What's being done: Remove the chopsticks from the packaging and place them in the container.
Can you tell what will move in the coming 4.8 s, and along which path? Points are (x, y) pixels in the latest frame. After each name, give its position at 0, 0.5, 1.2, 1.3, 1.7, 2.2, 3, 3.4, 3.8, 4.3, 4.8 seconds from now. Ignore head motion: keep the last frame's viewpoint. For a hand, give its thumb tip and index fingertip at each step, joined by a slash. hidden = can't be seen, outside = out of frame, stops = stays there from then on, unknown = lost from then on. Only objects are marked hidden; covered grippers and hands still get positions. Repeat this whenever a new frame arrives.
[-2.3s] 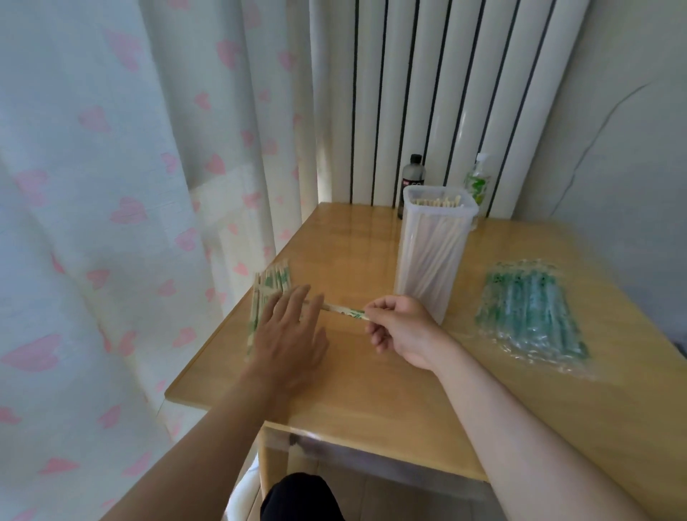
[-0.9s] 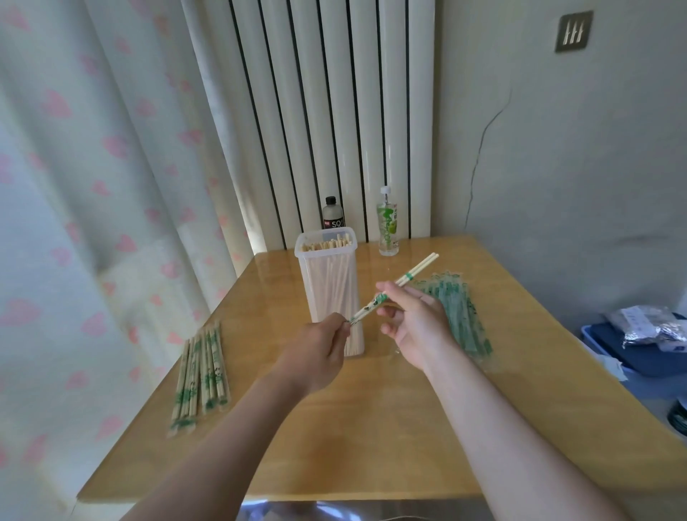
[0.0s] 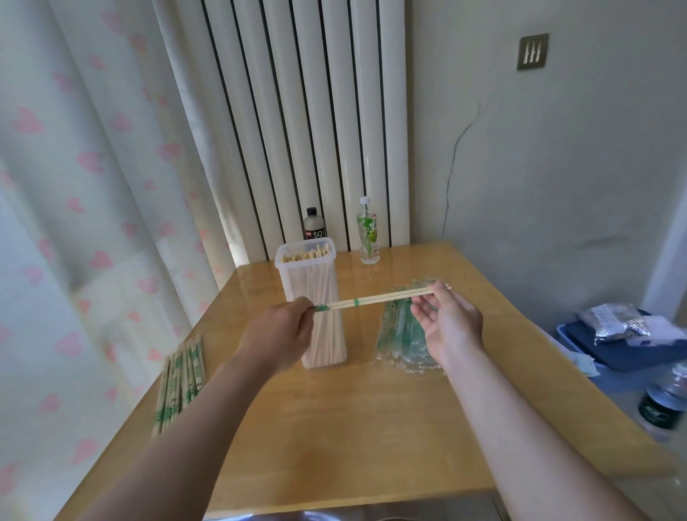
pair of wooden chopsticks: (376, 299) (373, 268) (296, 246) (295, 257) hidden hidden hidden hidden hidden hidden hidden
clear green-printed chopstick wrapper: (316, 309) (276, 257) (249, 260) (249, 265) (264, 273) (314, 279) (401, 306) (402, 320) hidden hidden hidden
left hand: (308, 309)/(309, 318) (269, 262)/(278, 278) (243, 266)/(255, 281) (243, 271)/(255, 285) (258, 279)/(270, 291) (307, 285)/(320, 294) (404, 287)/(401, 292) (405, 296)/(401, 306) (404, 285)/(403, 301) (323, 331)/(328, 335) (181, 401)/(187, 383)
right hand: (431, 287)/(427, 289) (422, 247)/(415, 253) (293, 214)/(292, 213) (288, 239)/(296, 251) (302, 254)/(304, 263) (364, 222)/(349, 216) (483, 331)/(477, 336) (483, 335)/(475, 337) (489, 333)/(475, 331) (341, 323)/(334, 334) (214, 389)/(213, 397)

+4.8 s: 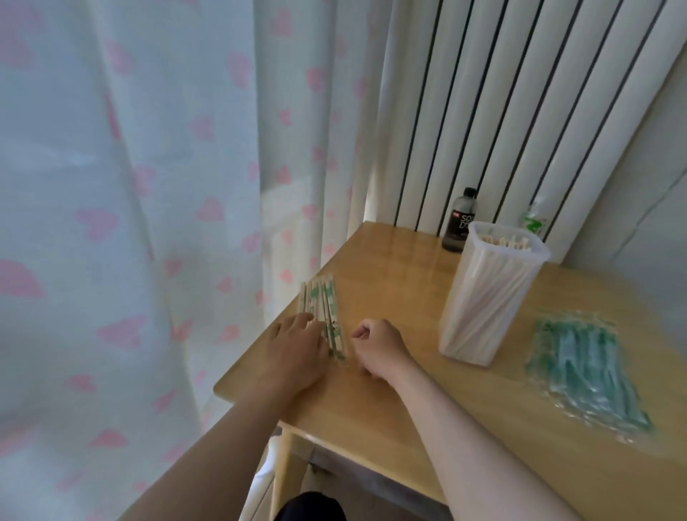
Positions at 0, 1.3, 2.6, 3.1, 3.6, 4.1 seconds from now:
pair of wooden chopsticks: (335, 317) (365, 326) (539, 311) (541, 310) (581, 326) (596, 276)
clear green-printed chopstick wrapper: (335, 320) (369, 328) (513, 315) (504, 317) (467, 312) (466, 239)
left hand: (324, 334)/(327, 319) (336, 333)/(334, 295) (498, 322)/(476, 331) (502, 317)/(487, 304) (518, 314)/(496, 314) (489, 245)/(489, 260)
right hand: (356, 337)/(351, 343) (383, 339)/(374, 331) (542, 309)/(529, 309) (544, 309)/(532, 310) (655, 326)/(629, 323) (674, 265)/(656, 270)

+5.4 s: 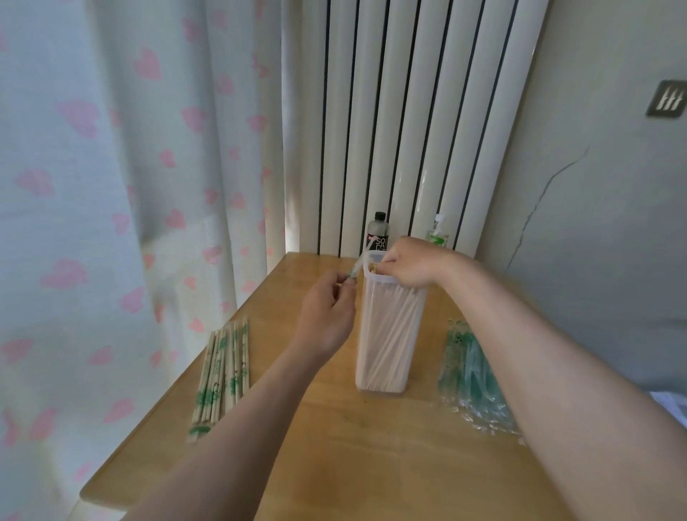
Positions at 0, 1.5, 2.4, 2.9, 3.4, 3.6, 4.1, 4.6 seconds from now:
clear green-printed chopstick wrapper: (348, 279) (465, 354) hidden hidden hidden hidden hidden hidden
pair of wooden chopsticks: (246, 358) (246, 358) (246, 358) (246, 358) (246, 358) (243, 361) (250, 366) (280, 361)
clear green-printed chopstick wrapper: (246, 361) (246, 361) (246, 361) (246, 361) (246, 361) (242, 365) (251, 369) (279, 362)
left hand: (350, 277)/(357, 287) (478, 331)/(472, 331) (432, 351)/(433, 359) (246, 388)/(250, 377) (228, 403)/(230, 401) (228, 402)/(230, 399) (227, 402)/(228, 402) (264, 388)/(263, 354)
right hand: (387, 265)/(403, 274) (569, 400)/(568, 417) (467, 353)/(455, 369) (306, 384)/(298, 400) (246, 393)/(255, 397) (244, 396)/(253, 401) (263, 395)/(264, 398) (310, 368)/(293, 361)

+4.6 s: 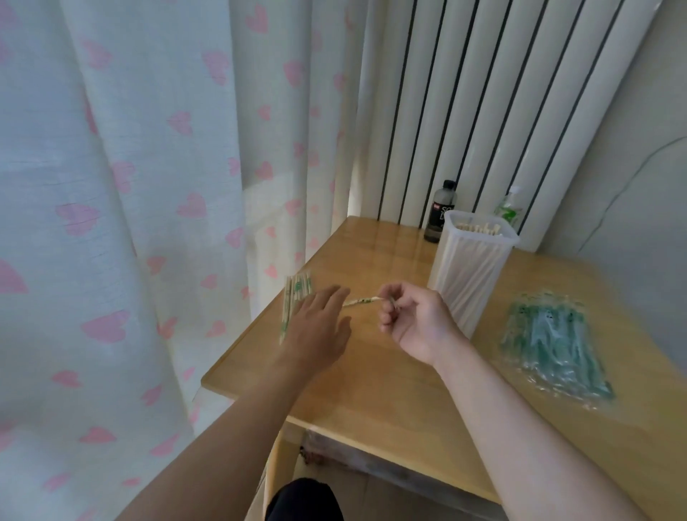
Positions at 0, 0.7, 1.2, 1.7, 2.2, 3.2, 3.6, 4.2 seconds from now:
pair of wooden chopsticks: (363, 301) (498, 285) (513, 295) (517, 289) (516, 295) (515, 304) (539, 308) (581, 310)
clear green-printed chopstick wrapper: (363, 301) (499, 285) (514, 295) (507, 291) (505, 298) (498, 303) (474, 301) (457, 242)
left hand: (344, 324)/(344, 295) (478, 296)/(467, 309) (485, 305)/(473, 317) (476, 300)/(465, 310) (520, 300)/(501, 302) (523, 305)/(492, 305) (501, 303)/(471, 308) (464, 244)/(455, 268)
right hand: (394, 308)/(380, 299) (517, 269)/(498, 268) (546, 275)/(526, 280) (541, 276)/(519, 282) (557, 276)/(530, 278) (611, 304)/(580, 300) (630, 315)/(604, 314) (648, 313)/(636, 315)

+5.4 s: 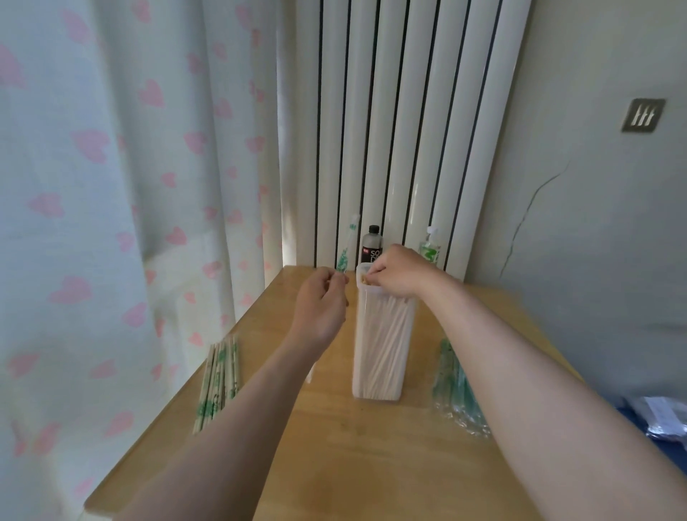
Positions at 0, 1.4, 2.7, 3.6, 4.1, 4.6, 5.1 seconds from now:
clear green-printed chopstick wrapper: (340, 267) (459, 331) hidden hidden hidden hidden hidden
pair of wooden chopsticks: (235, 365) (235, 365) (235, 365) (235, 365) (235, 365) (250, 376) (268, 374)
clear green-printed chopstick wrapper: (235, 368) (235, 368) (235, 368) (235, 368) (235, 368) (251, 378) (270, 375)
left hand: (337, 273)/(349, 279) (458, 328)/(457, 329) (453, 353)/(456, 357) (228, 410)/(233, 399) (225, 405)/(230, 400) stops
right hand: (374, 276)/(374, 283) (554, 413)/(551, 415) (529, 376)/(512, 377) (253, 404)/(247, 411) (242, 412)/(247, 421) (269, 405)/(253, 393) (292, 412)/(272, 387)

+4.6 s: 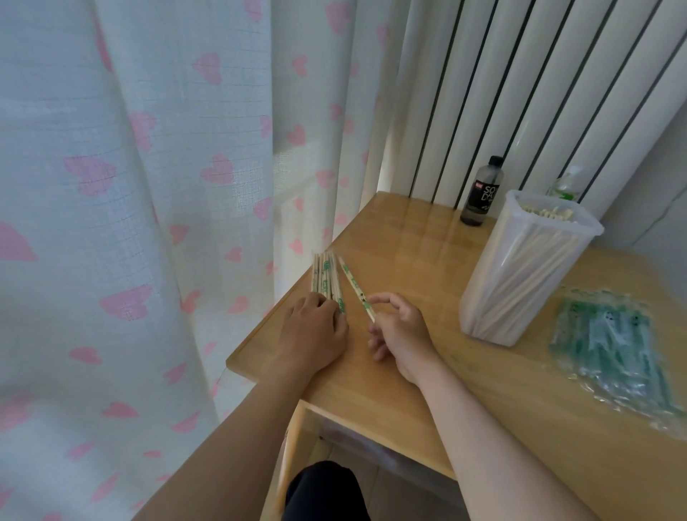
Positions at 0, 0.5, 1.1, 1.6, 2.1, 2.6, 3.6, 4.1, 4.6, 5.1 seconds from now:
pair of wooden chopsticks: (359, 291) (376, 293) (414, 287) (519, 296) (552, 300) (546, 310) (595, 285) (622, 158) (519, 211) hidden
clear green-printed chopstick wrapper: (360, 293) (378, 294) (417, 286) (520, 296) (546, 300) (518, 309) (502, 202) (504, 170) (479, 197) (486, 201)
left hand: (341, 311)/(336, 311) (339, 309)/(336, 311) (349, 318)/(341, 303) (469, 315)/(456, 311) (489, 312)/(465, 308) (577, 321)/(553, 303) (531, 201)/(530, 220) (518, 170)/(525, 181) (491, 197)/(497, 215) (498, 203)/(505, 220)
right hand: (380, 321)/(366, 307) (404, 333)/(386, 306) (459, 275)/(455, 276) (563, 289)/(561, 291) (607, 299)/(605, 302) (648, 311)/(623, 308) outside outside (532, 208)/(526, 217) (535, 204)/(524, 208)

